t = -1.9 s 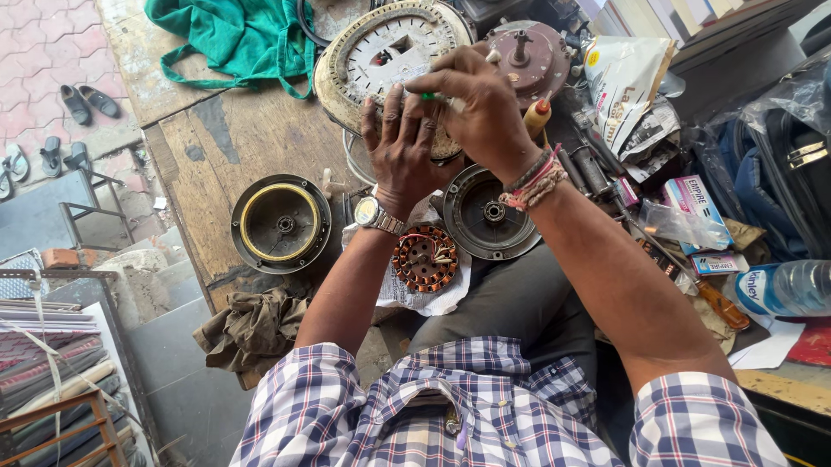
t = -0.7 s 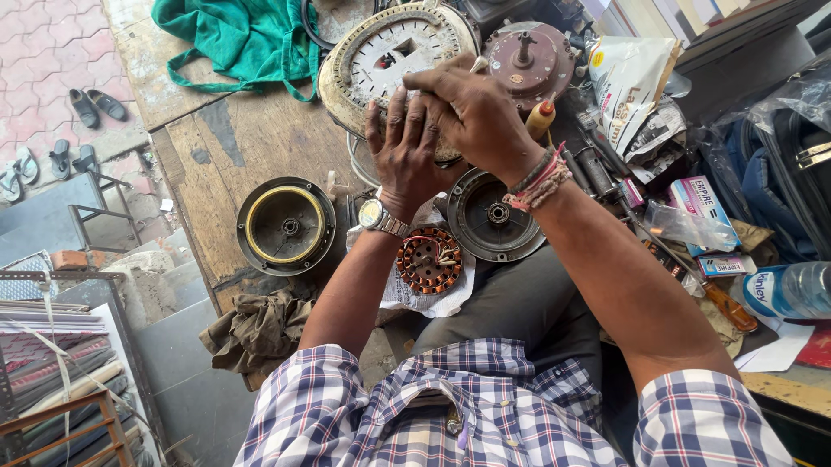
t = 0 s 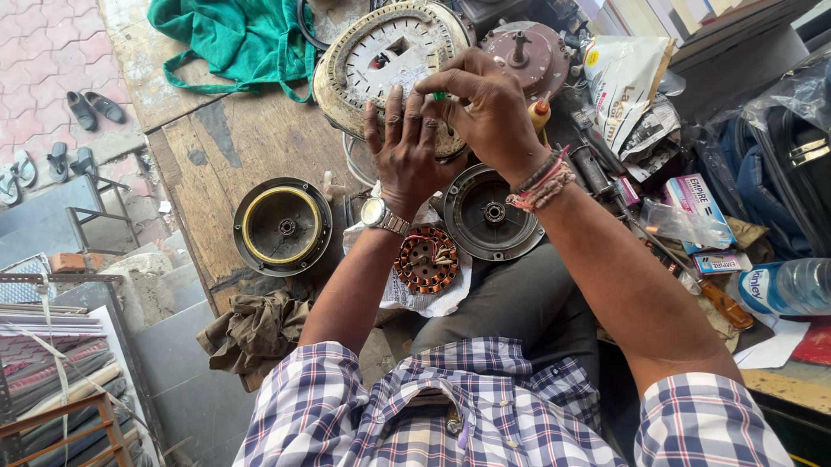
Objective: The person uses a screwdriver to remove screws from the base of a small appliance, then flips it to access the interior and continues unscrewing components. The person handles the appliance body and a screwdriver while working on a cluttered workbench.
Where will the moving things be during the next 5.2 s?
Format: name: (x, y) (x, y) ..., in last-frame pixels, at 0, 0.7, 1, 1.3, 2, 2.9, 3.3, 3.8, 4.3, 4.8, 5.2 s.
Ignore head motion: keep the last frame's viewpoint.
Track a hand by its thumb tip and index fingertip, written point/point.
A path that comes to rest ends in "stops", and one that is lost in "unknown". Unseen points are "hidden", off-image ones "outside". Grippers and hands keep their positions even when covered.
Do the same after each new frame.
green-handled screwdriver: (439, 96) (487, 102) (499, 122) (482, 127) (477, 166) (486, 158) (476, 163) (495, 142) (497, 129) (466, 128) (472, 104)
left hand: (472, 141)/(429, 95) (473, 143)/(429, 93) (473, 145)/(427, 92) (471, 146)/(427, 89) (472, 151)/(418, 81) (468, 151)/(424, 92) stops
right hand: (429, 107)/(425, 84) (484, 101)/(484, 80) (500, 117)/(505, 100) (477, 126)/(478, 117) (487, 168)/(469, 152) (495, 170)/(493, 156) (474, 168)/(482, 164) (483, 150)/(486, 130) (487, 135)/(490, 114) (457, 131)/(464, 118) (463, 98)/(471, 92)

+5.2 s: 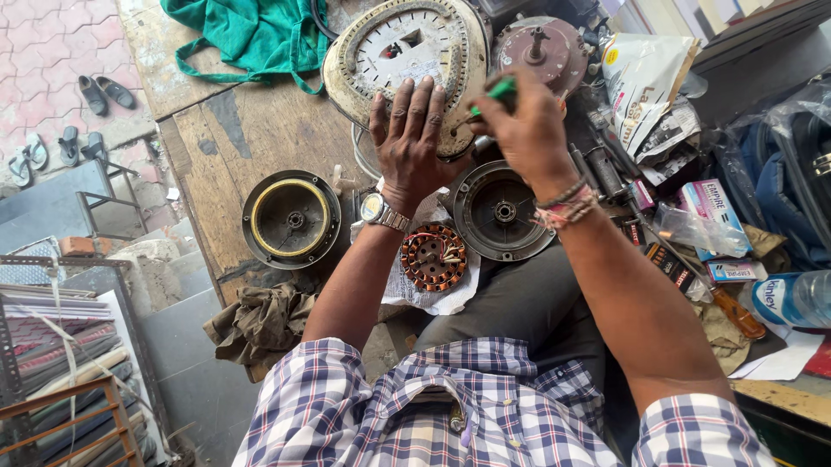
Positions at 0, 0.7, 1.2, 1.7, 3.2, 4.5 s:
green-handled screwdriver: (486, 101) (494, 125) (507, 147) (478, 176) (492, 149) (554, 244)
left hand: (480, 145)/(437, 87) (471, 152)/(437, 81) (472, 153)/(437, 76) (480, 144)/(424, 78) (479, 134)/(432, 81) (464, 146)/(452, 76)
right hand: (477, 95)/(486, 89) (487, 131)/(499, 120) (507, 157)/(509, 145) (486, 178)/(466, 172) (485, 153)/(492, 137) (555, 252)/(556, 240)

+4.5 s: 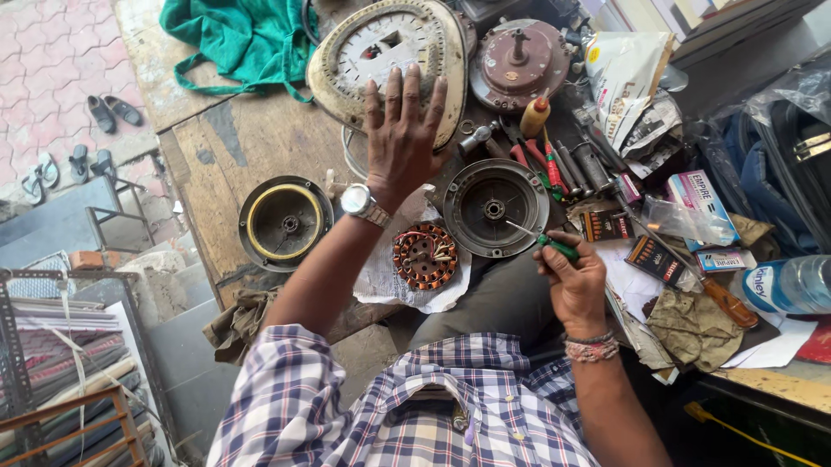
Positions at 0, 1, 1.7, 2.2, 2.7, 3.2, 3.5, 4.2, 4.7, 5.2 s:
black mixer body with cream base: (387, 65) (368, 108) (383, 113) (416, 108) (460, 102) (435, 101) (410, 111) (405, 100) (446, 135) (457, 145)
green-handled screwdriver: (547, 241) (450, 135) (414, 83) (499, 73) (568, 78) (541, 87) (521, 125) (514, 174) (525, 222) (528, 242)
left hand: (454, 148)/(438, 79) (327, 82)/(296, 59) (309, 144)/(332, 131) (319, 122)/(317, 114) (334, 139)/(339, 138) (339, 131)/(350, 136) (311, 93)/(323, 99) (422, 140)/(420, 130) (475, 212)/(464, 210) (477, 220)/(465, 220)
right hand: (549, 249)/(550, 237) (423, 130)/(430, 120) (392, 91)/(398, 62) (474, 72)/(483, 52) (539, 77)/(544, 65) (519, 87)/(534, 73) (494, 123)/(503, 113) (490, 166)/(483, 160) (497, 223)/(500, 198) (509, 248)/(509, 226)

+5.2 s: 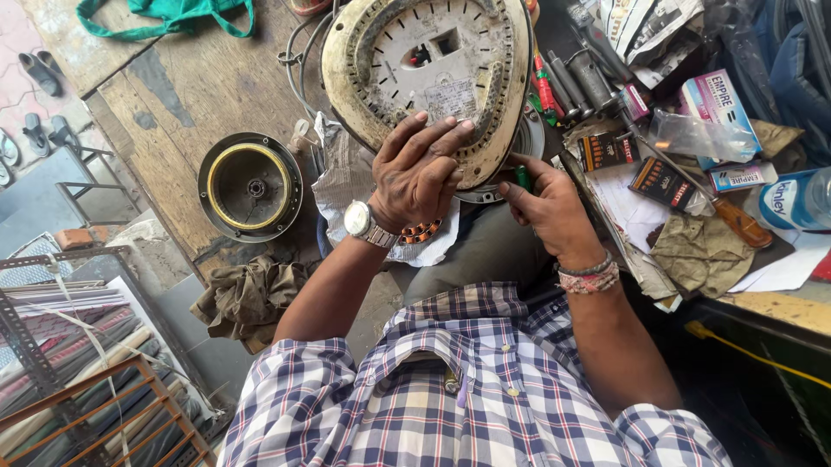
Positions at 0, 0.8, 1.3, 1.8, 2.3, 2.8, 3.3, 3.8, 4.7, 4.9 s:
black mixer body with cream base: (431, 73) (420, 67) (395, 61) (382, 59) (416, 63) (398, 57) (403, 56) (401, 47) stops
green-handled screwdriver: (522, 176) (468, 191) (633, 193) (644, 178) (539, 184) (482, 171) (504, 171) (501, 174) (504, 183) (502, 181)
left hand: (461, 163)/(447, 164) (440, 146)/(443, 146) (464, 189)/(419, 109) (450, 180)/(393, 100) (490, 182)/(440, 103) (477, 174)/(422, 95) (482, 176)/(425, 94) (482, 163)/(422, 83) (488, 159)/(445, 95) (483, 156)/(443, 95)
right hand: (501, 186)/(500, 161) (463, 178)/(447, 149) (608, 181)/(613, 177) (633, 169)/(646, 159) (533, 189)/(541, 170) (468, 177)/(478, 161) (494, 178)/(511, 169) (502, 179)/(503, 150) (528, 179)/(502, 182) (528, 179)/(496, 189)

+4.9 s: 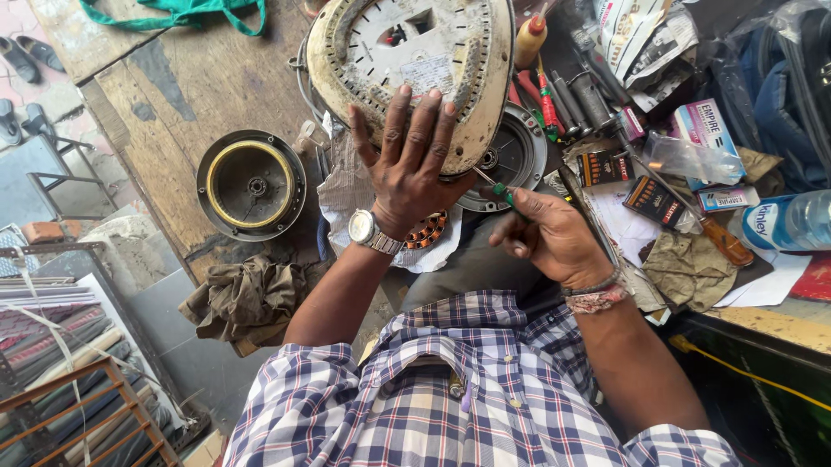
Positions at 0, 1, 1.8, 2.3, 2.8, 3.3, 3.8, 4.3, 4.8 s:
black mixer body with cream base: (412, 58) (411, 58) (431, 101) (411, 78) (426, 79) (437, 76) (440, 73) stops
green-handled screwdriver: (501, 192) (568, 207) (554, 216) (647, 186) (613, 201) (573, 190) (523, 179) (521, 174) (522, 167)
left hand: (487, 166)/(452, 105) (477, 159)/(449, 109) (486, 200)/(460, 170) (473, 178)/(442, 144) (481, 174)/(459, 140) (494, 178)/(467, 137) (495, 176)/(471, 136) (503, 180)/(478, 136) (498, 172)/(474, 128)
right hand: (527, 192)/(495, 199) (564, 223)/(578, 193) (541, 221)/(551, 206) (635, 189)/(646, 184) (614, 206)/(619, 200) (543, 201)/(546, 190) (494, 182)/(493, 173) (497, 177)/(497, 180) (491, 167)/(499, 173)

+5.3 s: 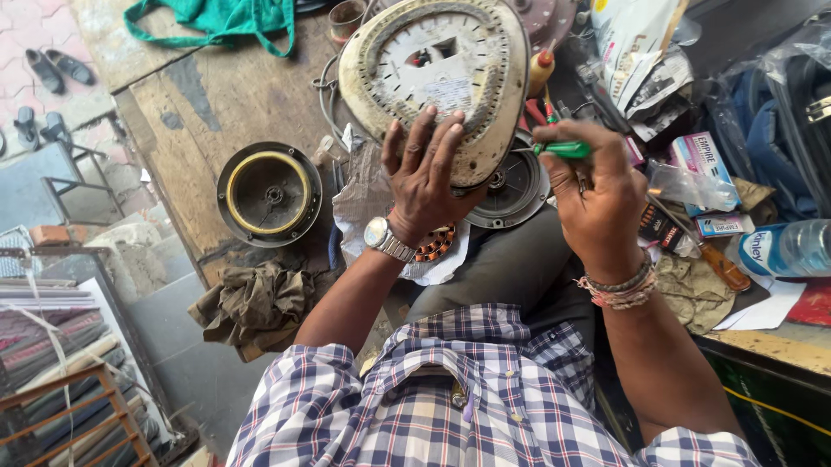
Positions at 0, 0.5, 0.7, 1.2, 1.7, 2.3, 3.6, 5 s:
green-handled screwdriver: (553, 149) (515, 161) (510, 159) (507, 154) (512, 160) (508, 161) (501, 160) (490, 159)
left hand: (487, 172)/(454, 125) (494, 174)/(463, 129) (496, 176)/(463, 131) (498, 180)/(474, 136) (496, 181)/(467, 135) (494, 180)/(463, 134) (492, 178)/(460, 132) (490, 175)/(454, 130)
right hand: (534, 151)/(555, 119) (509, 166)/(517, 130) (504, 164)/(509, 129) (492, 165)/(490, 116) (506, 167)/(508, 134) (502, 169)/(503, 134) (491, 170)/(490, 132) (478, 171)/(472, 116)

